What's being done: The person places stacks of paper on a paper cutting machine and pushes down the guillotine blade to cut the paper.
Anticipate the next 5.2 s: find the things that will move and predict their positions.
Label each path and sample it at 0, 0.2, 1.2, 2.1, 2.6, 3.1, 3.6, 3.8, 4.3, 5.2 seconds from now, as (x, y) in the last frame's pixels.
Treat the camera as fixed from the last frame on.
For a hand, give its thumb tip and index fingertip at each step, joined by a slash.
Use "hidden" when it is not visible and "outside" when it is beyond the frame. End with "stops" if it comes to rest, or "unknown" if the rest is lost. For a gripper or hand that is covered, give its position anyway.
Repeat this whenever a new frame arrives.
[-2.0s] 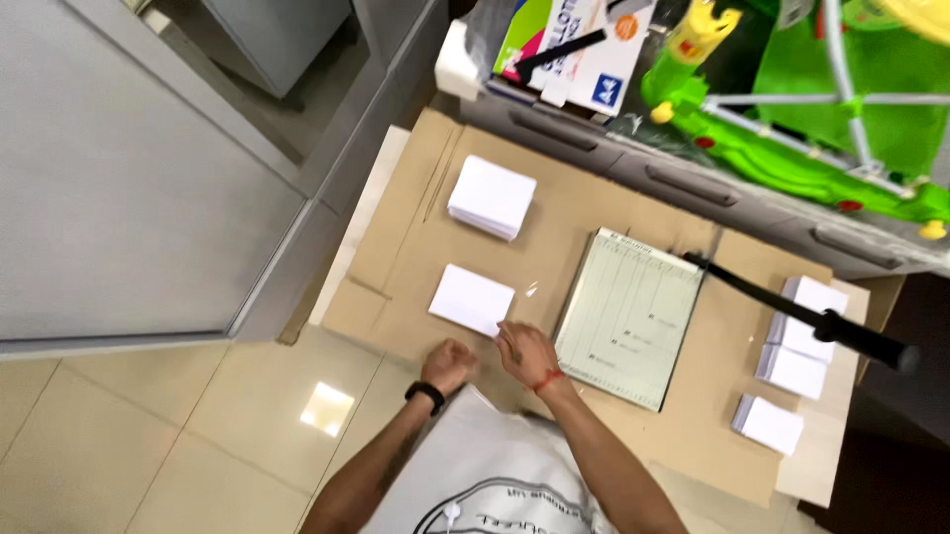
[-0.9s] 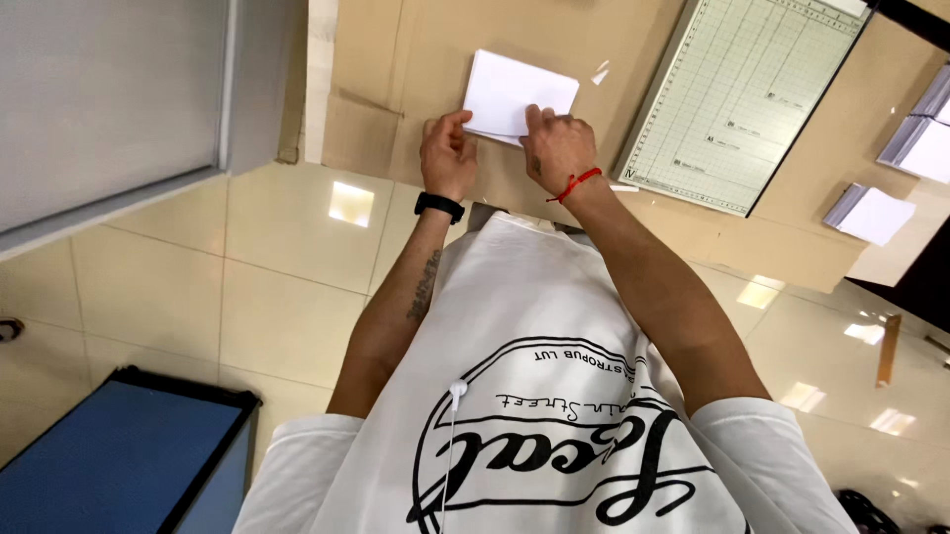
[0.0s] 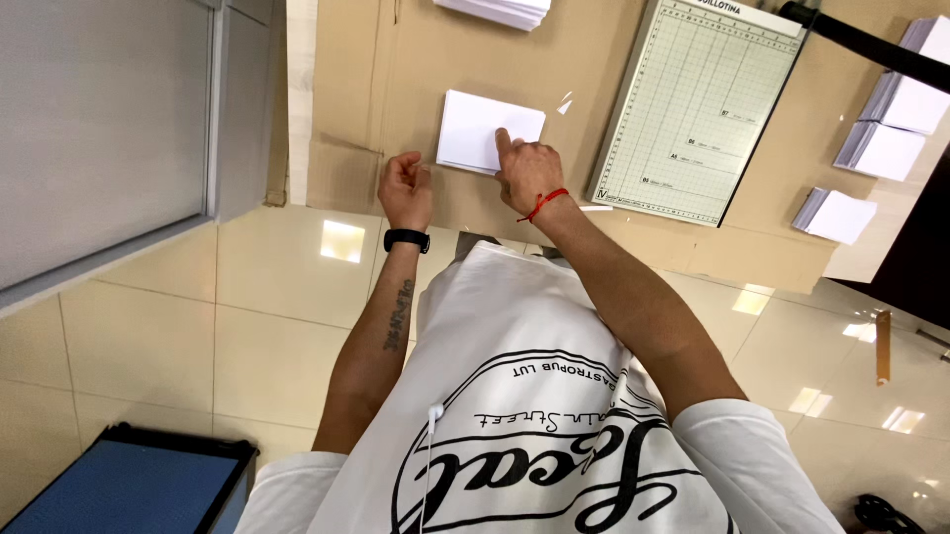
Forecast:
thin bunch of white paper sheets: (490, 132) (488, 133) (487, 140) (736, 159) (736, 152) (753, 126) (790, 105) (792, 102) (785, 103) (791, 93)
left hand: (421, 167)/(418, 155) (421, 151)/(429, 155) (444, 138)/(445, 132) (714, 151)/(732, 141) (715, 143)/(723, 140) (745, 117)/(752, 92) (787, 108)/(811, 84) (793, 106)/(807, 82) (797, 108)/(808, 80) (785, 106)/(806, 76)
right hand: (499, 177)/(502, 138) (499, 173)/(502, 138) (525, 175)/(526, 158) (798, 177)/(798, 168) (802, 164)/(789, 161) (803, 145)/(799, 143) (836, 121)/(832, 122) (838, 114)/(831, 117) (821, 115)/(813, 129) (905, 117)/(878, 114)

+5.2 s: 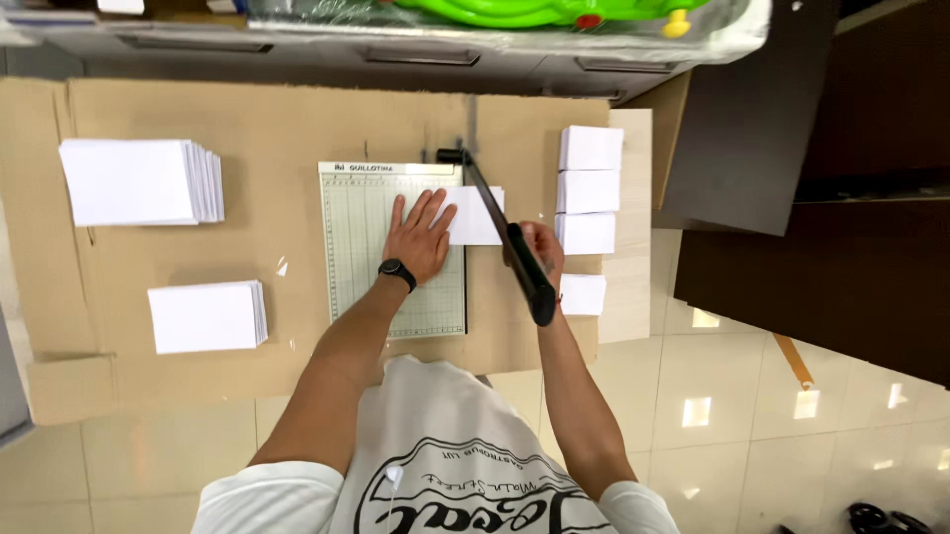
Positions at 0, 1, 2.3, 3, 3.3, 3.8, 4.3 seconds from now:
black guillotine blade arm: (508, 237) (477, 273) (467, 220) stops
thin bunch of white paper sheets: (468, 215) (480, 218) (474, 232) (488, 243) (511, 337) (521, 365) (522, 332)
left hand: (449, 233)/(458, 206) (468, 234)/(471, 205) (472, 261)/(481, 229) (481, 256)/(500, 223) (505, 348)/(523, 316) (505, 367)/(527, 332) (503, 321)/(516, 315)
right hand: (528, 228)/(519, 226) (480, 347)/(472, 365) (482, 250)/(479, 253) (493, 321)/(490, 332) (507, 365)/(500, 375) (520, 378)/(523, 378) (533, 344)/(535, 333)

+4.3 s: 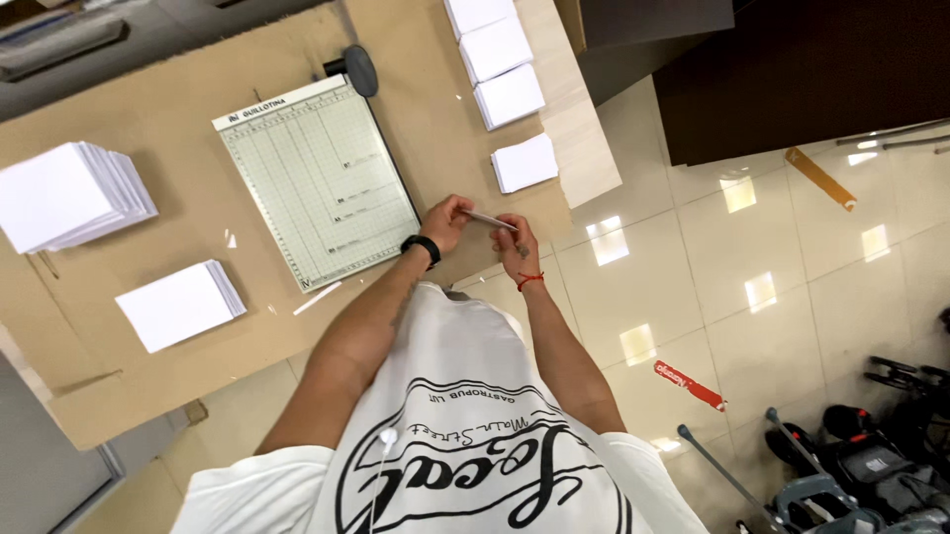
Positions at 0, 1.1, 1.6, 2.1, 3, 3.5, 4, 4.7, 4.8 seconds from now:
thin bunch of white paper sheets: (488, 220) (514, 165) (523, 166) (514, 173) stops
left hand: (465, 216)/(475, 204) (501, 170)/(485, 159) (503, 166)/(479, 170) (590, 229)/(595, 170) (246, 356)/(241, 340) (146, 391)/(139, 382) (133, 364)/(111, 354) (102, 355)/(131, 348) (123, 343)/(145, 342)
right hand: (501, 225)/(500, 213) (532, 159)/(538, 155) (546, 153)/(558, 149) (612, 139)/(570, 159) (210, 350)/(213, 345) (196, 336)/(168, 322) (184, 339)/(159, 317) (175, 332)/(164, 318) (175, 338)/(160, 319)

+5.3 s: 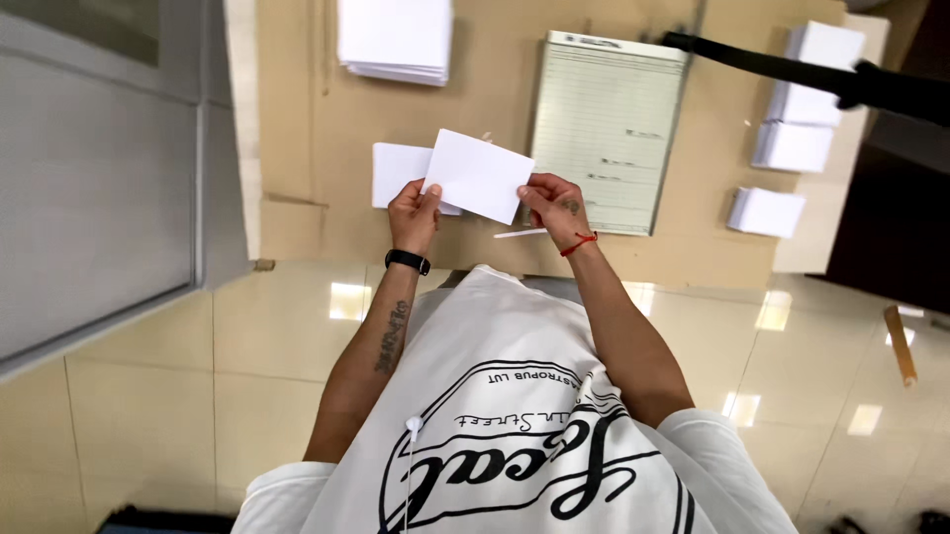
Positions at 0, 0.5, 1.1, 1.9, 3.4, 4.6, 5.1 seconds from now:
black guillotine blade arm: (831, 80) (831, 80) (831, 80) (831, 80) (831, 80) (702, 164) (856, 125)
thin bunch of white paper sheets: (478, 175) (641, 185) (650, 175) (681, 116) (678, 116) (694, 107) (702, 106)
left hand: (436, 187)/(441, 183) (605, 177)/(621, 170) (625, 173)/(640, 168) (660, 128)/(677, 106) (672, 121)/(684, 102) (681, 121)/(692, 95) (686, 120)/(703, 94)
right hand: (519, 189)/(521, 181) (687, 196)/(688, 187) (694, 179)/(688, 173) (713, 121)/(713, 126) (705, 122)/(708, 129) (689, 239)/(667, 263) (863, 192)/(784, 210)

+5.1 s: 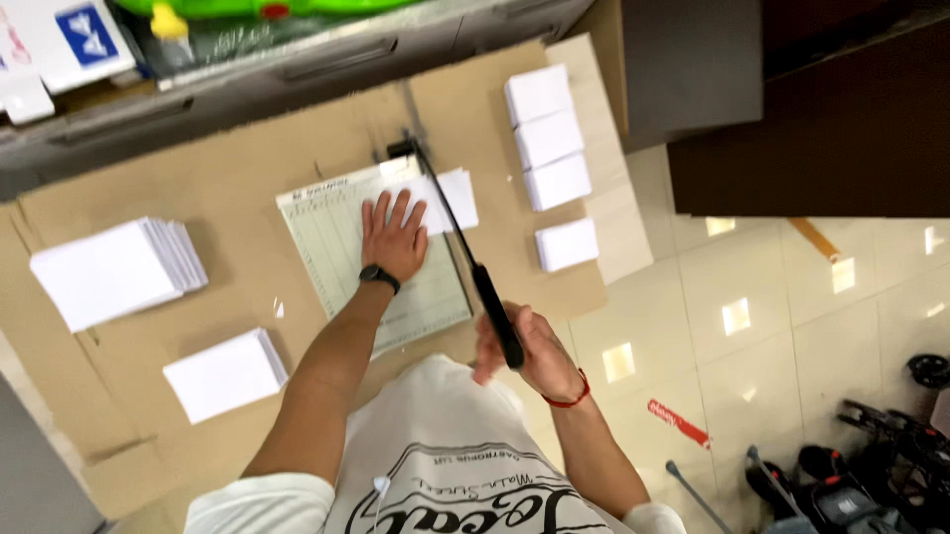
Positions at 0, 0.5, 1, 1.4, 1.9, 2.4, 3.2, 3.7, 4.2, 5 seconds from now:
black guillotine blade arm: (472, 264) (430, 194) stops
thin bunch of white paper sheets: (221, 375) (221, 375) (221, 375) (221, 375) (221, 375) (221, 375) (192, 378) (188, 383) (181, 394) (303, 354)
left hand: (426, 226)/(426, 200) (425, 233)/(424, 209) (425, 257)/(416, 228) (484, 294)/(466, 251) (389, 366)/(388, 348) (233, 459)/(233, 449) (177, 441)/(151, 428) (170, 444)/(147, 431) (144, 435)/(151, 426) (267, 374)/(264, 371)
right hand: (522, 304)/(477, 336) (449, 231)/(449, 219) (456, 212)/(466, 213) (436, 271)/(419, 286) (351, 328)/(342, 312) (240, 420)/(202, 396) (228, 408)/(206, 391) (220, 410)/(204, 399) (205, 424)/(200, 410) (331, 368)/(327, 359)

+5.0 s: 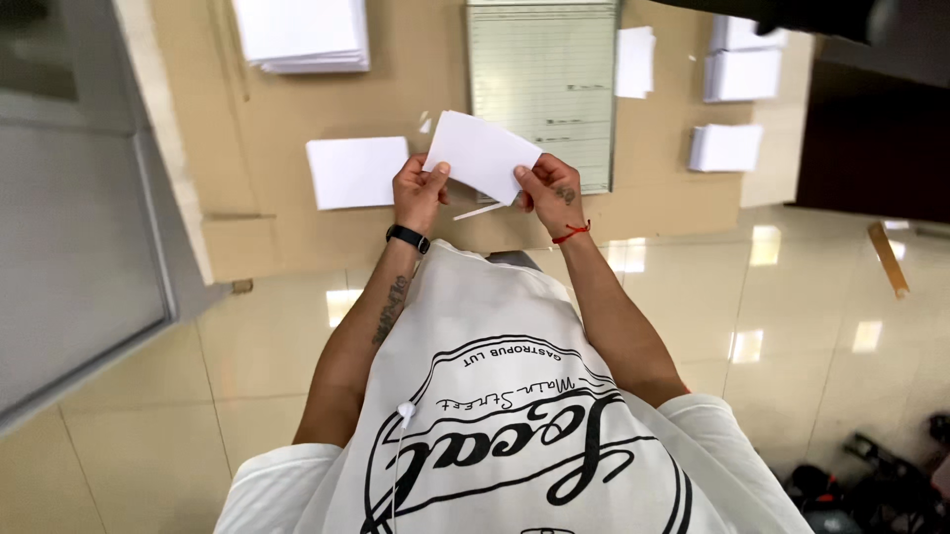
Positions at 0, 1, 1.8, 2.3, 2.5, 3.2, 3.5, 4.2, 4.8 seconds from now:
black guillotine blade arm: (772, 12) (772, 12) (772, 12) (772, 12) (772, 12) (772, 12) (772, 12) (772, 12) (617, 146)
thin bunch of white paper sheets: (481, 156) (559, 137) (613, 175) (633, 82) (648, 62) (643, 59) (640, 60) stops
left hand: (445, 163)/(441, 160) (527, 143)/(530, 144) (604, 144)/(601, 148) (678, 98)/(689, 85) (613, 100)/(645, 63) (616, 83)/(629, 52) (614, 85)/(628, 52) (621, 77)/(628, 49) (629, 79)/(635, 50)
right hand: (518, 169)/(516, 161) (599, 152)/(597, 148) (657, 147)/(653, 133) (660, 116)/(661, 125) (676, 82)/(675, 108) (665, 83)/(662, 83) (662, 84)/(662, 88) (918, 44)/(842, 5) (625, 238)/(637, 249)

